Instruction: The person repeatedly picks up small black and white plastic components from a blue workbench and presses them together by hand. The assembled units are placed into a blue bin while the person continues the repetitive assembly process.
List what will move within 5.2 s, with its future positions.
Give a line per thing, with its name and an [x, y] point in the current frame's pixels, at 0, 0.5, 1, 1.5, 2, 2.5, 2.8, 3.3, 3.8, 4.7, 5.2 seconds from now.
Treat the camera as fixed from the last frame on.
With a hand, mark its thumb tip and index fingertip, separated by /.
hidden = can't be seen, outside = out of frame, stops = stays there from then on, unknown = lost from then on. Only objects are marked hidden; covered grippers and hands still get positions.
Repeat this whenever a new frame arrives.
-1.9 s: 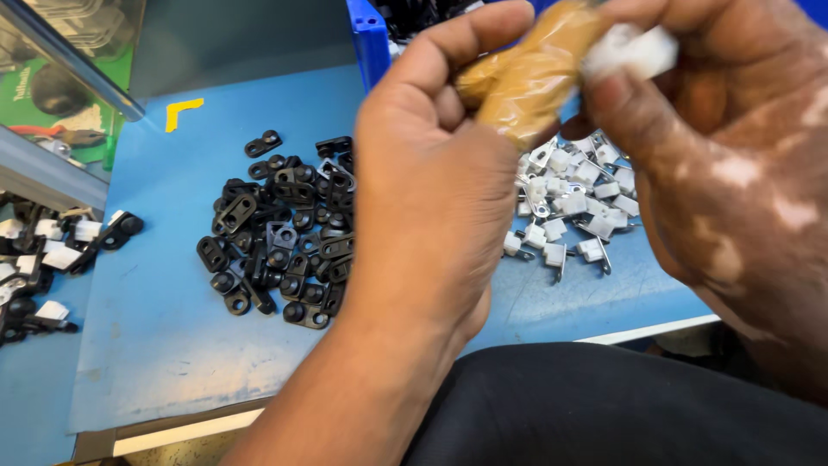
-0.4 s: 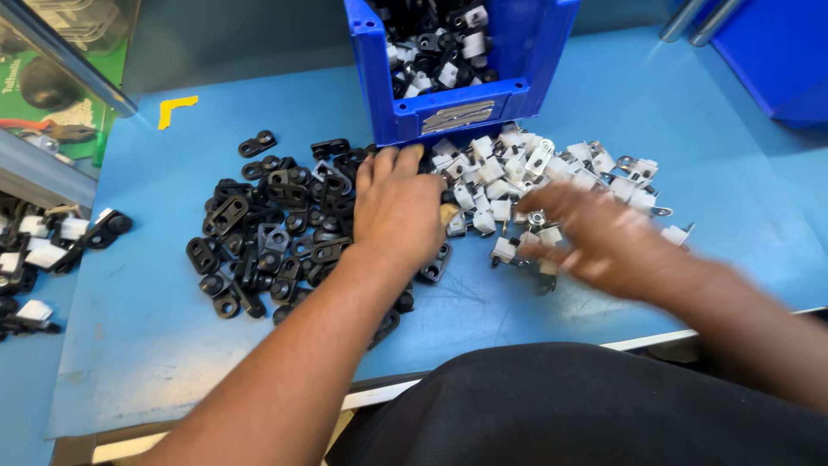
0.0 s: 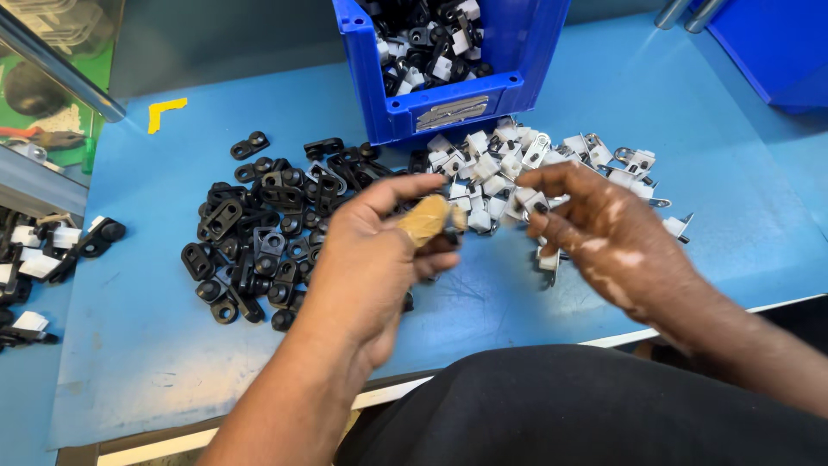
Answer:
black oval plastic link: [448, 233] [504, 183] [521, 166] [538, 164] [543, 173] [548, 98] [574, 61] [585, 141] [654, 85] hidden hidden
white plastic block with metal bracket: [533, 202] [532, 159] [554, 174] [569, 113] [576, 96] [642, 75] [664, 47] [629, 116] [649, 135] hidden hidden
black oval plastic link: hidden hidden hidden hidden hidden hidden hidden hidden hidden [411, 242] [518, 192]
white plastic block with metal bracket: hidden hidden hidden hidden hidden hidden hidden hidden hidden [502, 204] [565, 150]
left hand: [433, 219]/[448, 183] [474, 167]/[500, 179] [489, 164]/[524, 178] [501, 134]/[513, 134] [566, 46]/outside [494, 105]/[490, 72] [520, 102]/[508, 59] [572, 109]/[577, 5] [587, 135]/[562, 76] [428, 238]/[423, 230] [523, 216]/[504, 191]
right hand: [537, 226]/[530, 193] [548, 179]/[534, 137] [565, 184]/[553, 139] [572, 148]/[595, 80] [557, 126]/[598, 56] [599, 110]/[606, 89] [602, 52]/[614, 18] [607, 145]/[656, 81] [611, 184]/[686, 102] [501, 225]/[513, 198] [572, 182]/[578, 137]

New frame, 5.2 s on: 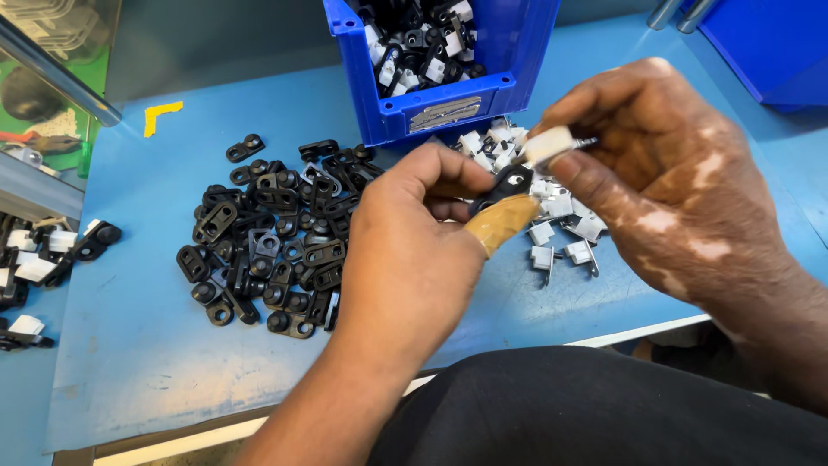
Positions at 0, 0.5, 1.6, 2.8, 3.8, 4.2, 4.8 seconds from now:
black oval plastic link: [505, 188] [509, 179] [525, 140] [549, 112] [499, 148] [512, 125] [491, 108]
white plastic block with metal bracket: [549, 145] [543, 139] [539, 88] [576, 74] [549, 65] [553, 48] [556, 42]
left hand: [509, 212]/[491, 187] [472, 158]/[500, 153] [486, 120]/[496, 83] [482, 121]/[518, 109] [509, 43]/outside [475, 107]/[477, 38] [453, 66]/[449, 19]
right hand: [555, 177]/[562, 133] [558, 165]/[548, 133] [545, 106]/[535, 65] [588, 85]/[571, 55] [548, 115]/[567, 48] [523, 51]/[542, 20] [531, 95]/[546, 64]

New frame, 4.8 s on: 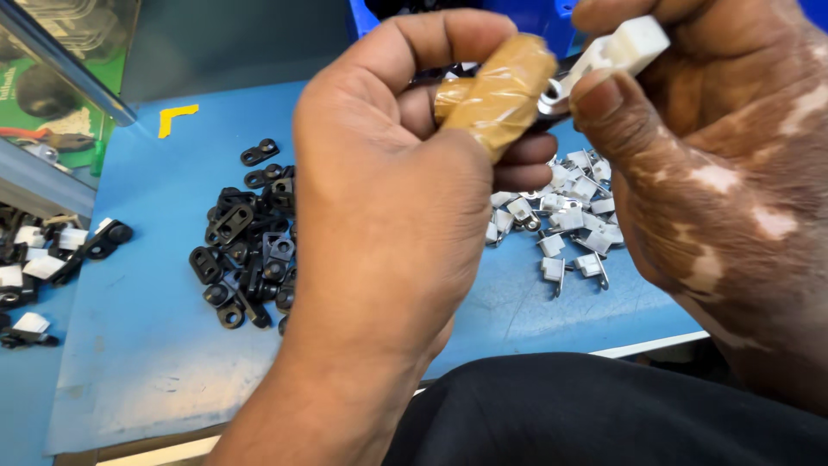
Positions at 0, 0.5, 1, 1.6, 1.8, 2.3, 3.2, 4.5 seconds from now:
black oval plastic link: [549, 114] [523, 18] [618, 90] [624, 55] [597, 73] [550, 110] hidden hidden
white plastic block with metal bracket: [618, 54] [584, 83] [647, 107] [629, 109] [610, 121] [549, 145] hidden hidden
left hand: [517, 72]/[512, 29] [528, 31]/outside [556, 85]/[555, 43] [563, 139]/[568, 138] [541, 148]/[564, 160] [470, 201]/[529, 187] [460, 238]/[448, 219] [512, 180]/[544, 202]
right hand: [594, 103]/[602, 75] [568, 120]/[577, 63] [607, 125]/[682, 40] [611, 151]/[685, 80] [579, 160]/[644, 84] [517, 163]/[557, 94] [488, 243]/[493, 202] [588, 203]/[589, 157]

